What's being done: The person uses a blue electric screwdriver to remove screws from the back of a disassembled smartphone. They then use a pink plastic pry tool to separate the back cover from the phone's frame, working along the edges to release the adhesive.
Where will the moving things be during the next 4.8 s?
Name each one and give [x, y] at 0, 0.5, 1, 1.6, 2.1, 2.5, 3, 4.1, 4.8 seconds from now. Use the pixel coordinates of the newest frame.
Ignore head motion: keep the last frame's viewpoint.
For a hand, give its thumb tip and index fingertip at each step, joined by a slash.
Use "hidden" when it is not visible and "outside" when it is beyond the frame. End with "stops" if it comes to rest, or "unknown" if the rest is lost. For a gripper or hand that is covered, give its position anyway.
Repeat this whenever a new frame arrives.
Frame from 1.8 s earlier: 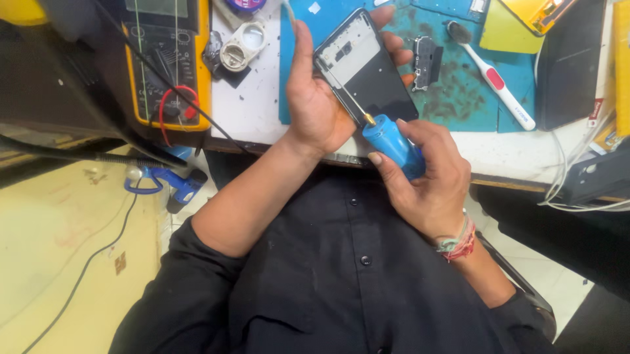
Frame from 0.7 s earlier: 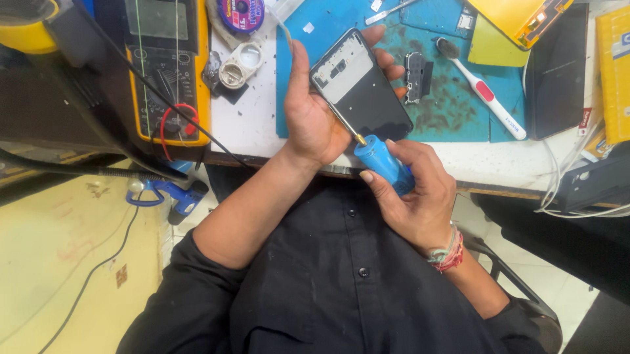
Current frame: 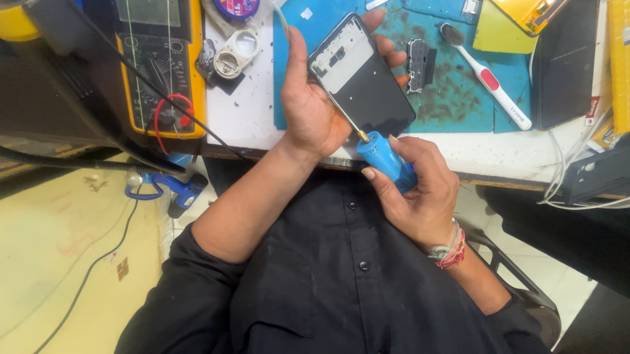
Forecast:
black and silver smartphone frame: [361, 79] [361, 78] [361, 78] [357, 77] [357, 75] [358, 78] [369, 84] [360, 92] [364, 97]
blue electric screwdriver: [386, 159] [389, 163] [393, 168] [394, 167] [394, 167] [395, 168] [407, 168] [429, 160] [360, 191]
right hand: [368, 170]/[395, 142] [370, 173]/[399, 145] [374, 176]/[402, 151] [376, 175]/[402, 150] [376, 176]/[405, 150] [378, 175]/[410, 156] [386, 176]/[431, 153] [415, 173]/[440, 143] [452, 180]/[453, 170]

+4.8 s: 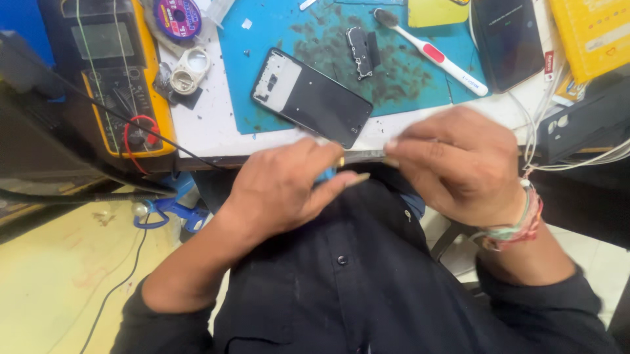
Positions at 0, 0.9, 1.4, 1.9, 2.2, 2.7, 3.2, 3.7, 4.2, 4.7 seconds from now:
black and silver smartphone frame: [312, 97] [312, 97] [312, 97] [312, 97] [312, 97] [312, 97] [312, 97] [312, 97] [312, 97] [330, 91]
blue electric screwdriver: [320, 177] [305, 210] [310, 213] [288, 199] [288, 201] [293, 202] [303, 206] [299, 207] [426, 149] [422, 163]
left hand: [353, 180]/[335, 155] [346, 237]/[330, 224] [346, 238]/[333, 231] [329, 221]/[313, 215] [328, 220]/[323, 206] [332, 228]/[325, 216] [336, 232]/[325, 223] [326, 209]/[323, 192] [317, 127]/[329, 47] [313, 117]/[304, 87]
right hand: [400, 153]/[393, 142] [411, 252]/[418, 247] [421, 261]/[430, 254] [477, 253]/[495, 252] [443, 212]/[447, 181] [397, 247]/[411, 241] [412, 262]/[431, 256] [459, 183]/[456, 160] [403, 171]/[409, 137] [411, 174]/[420, 143]

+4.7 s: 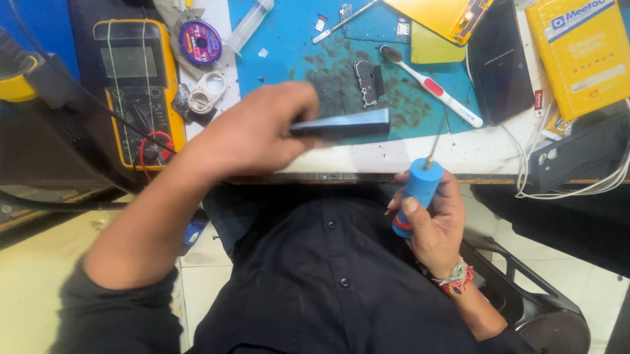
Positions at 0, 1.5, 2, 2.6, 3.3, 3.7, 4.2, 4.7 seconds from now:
black and silver smartphone frame: [335, 124] [306, 94] [305, 90] [311, 121] [354, 177] [275, 80] [225, 75] [217, 82]
blue electric screwdriver: [419, 192] [364, 198] [380, 186] [389, 169] [433, 115] [374, 184] [354, 206] [360, 207]
left hand: [318, 146]/[309, 118] [225, 83]/[326, 87] [262, 91]/[325, 91] [240, 115]/[331, 102] [283, 106]/[374, 177] [206, 76]/[317, 54] [146, 110]/[257, 34] [135, 122]/[253, 62]
right hand: [409, 202]/[418, 172] [359, 208]/[365, 183] [366, 197]/[389, 167] [356, 179]/[370, 158] [404, 156]/[415, 123] [357, 207]/[374, 165] [340, 217]/[359, 186] [346, 219]/[366, 188]

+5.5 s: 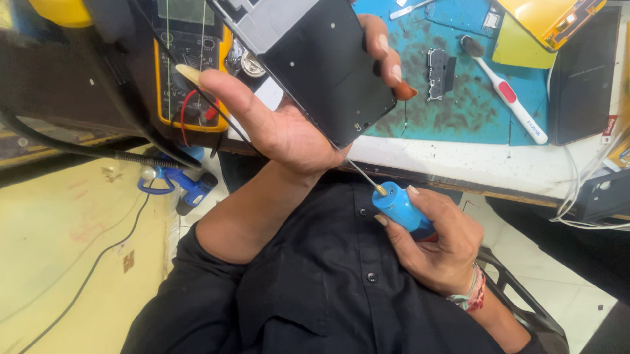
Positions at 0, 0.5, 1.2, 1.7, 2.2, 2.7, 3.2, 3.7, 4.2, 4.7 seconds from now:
black and silver smartphone frame: [307, 54] [307, 56] [306, 59] [302, 58] [303, 58] [303, 61] [308, 62] [307, 66] [311, 66] [313, 68]
blue electric screwdriver: [402, 208] [397, 206] [398, 206] [399, 204] [394, 204] [391, 201] [388, 197] [393, 202] [392, 198] [389, 197]
left hand: [191, 86]/[354, 46] [189, 89]/[349, 42] [186, 101]/[350, 39] [183, 107]/[347, 42] [182, 106]/[352, 39] [186, 108]/[351, 28] [189, 107]/[356, 37] [185, 107]/[354, 28] [194, 102]/[362, 49] [203, 99]/[361, 34]
right hand: [385, 215]/[411, 190] [381, 215]/[407, 189] [382, 214]/[411, 188] [382, 212]/[410, 185] [378, 211]/[406, 184] [374, 208]/[400, 180] [371, 207]/[398, 178] [374, 210]/[408, 184] [374, 204]/[403, 179] [372, 207]/[401, 180]

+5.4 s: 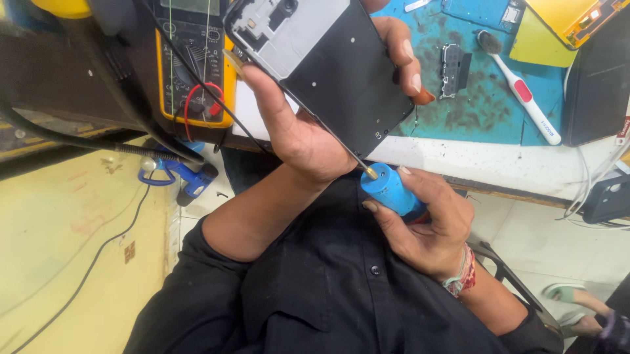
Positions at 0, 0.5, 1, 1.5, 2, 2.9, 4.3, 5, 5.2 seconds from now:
black and silver smartphone frame: [323, 65] [332, 67] [333, 67] [340, 67] [344, 67] [355, 65] [386, 74] [386, 74] [383, 67]
left hand: [232, 68]/[376, 10] [245, 77]/[383, 10] [257, 85]/[383, 15] [264, 85]/[387, 16] [274, 95]/[389, 12] [286, 100]/[392, 22] [332, 119]/[424, 35] [340, 128]/[423, 30] [342, 128]/[412, 16]

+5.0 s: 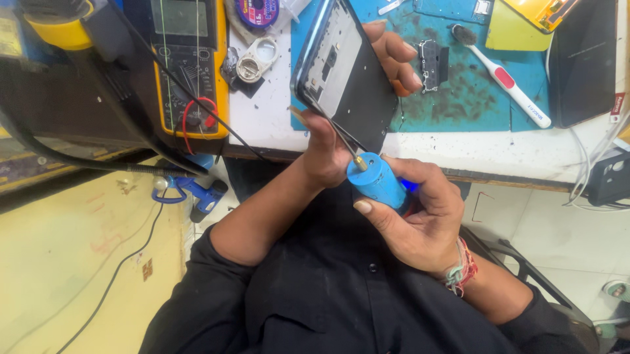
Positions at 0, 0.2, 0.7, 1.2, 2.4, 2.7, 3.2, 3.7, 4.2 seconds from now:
black and silver smartphone frame: [345, 75] [342, 69] [319, 77] [343, 65] [347, 62] [346, 62] [340, 61] [335, 61] [302, 54]
blue electric screwdriver: [377, 183] [376, 184] [394, 210] [396, 208] [391, 204] [391, 203] [390, 203] [386, 200] [395, 203]
left hand: [304, 125]/[378, 33] [307, 126]/[368, 22] [362, 136]/[305, 27] [377, 118]/[308, 45] [381, 111]/[320, 50] [381, 107]/[321, 49] [380, 102]/[310, 52] [379, 96]/[310, 53] [357, 69]/[275, 60]
right hand: [363, 205]/[385, 164] [363, 207]/[382, 167] [383, 231]/[399, 189] [380, 222]/[401, 190] [376, 218]/[395, 183] [374, 219]/[396, 183] [373, 218]/[393, 183] [370, 217]/[390, 181] [379, 216]/[399, 183]

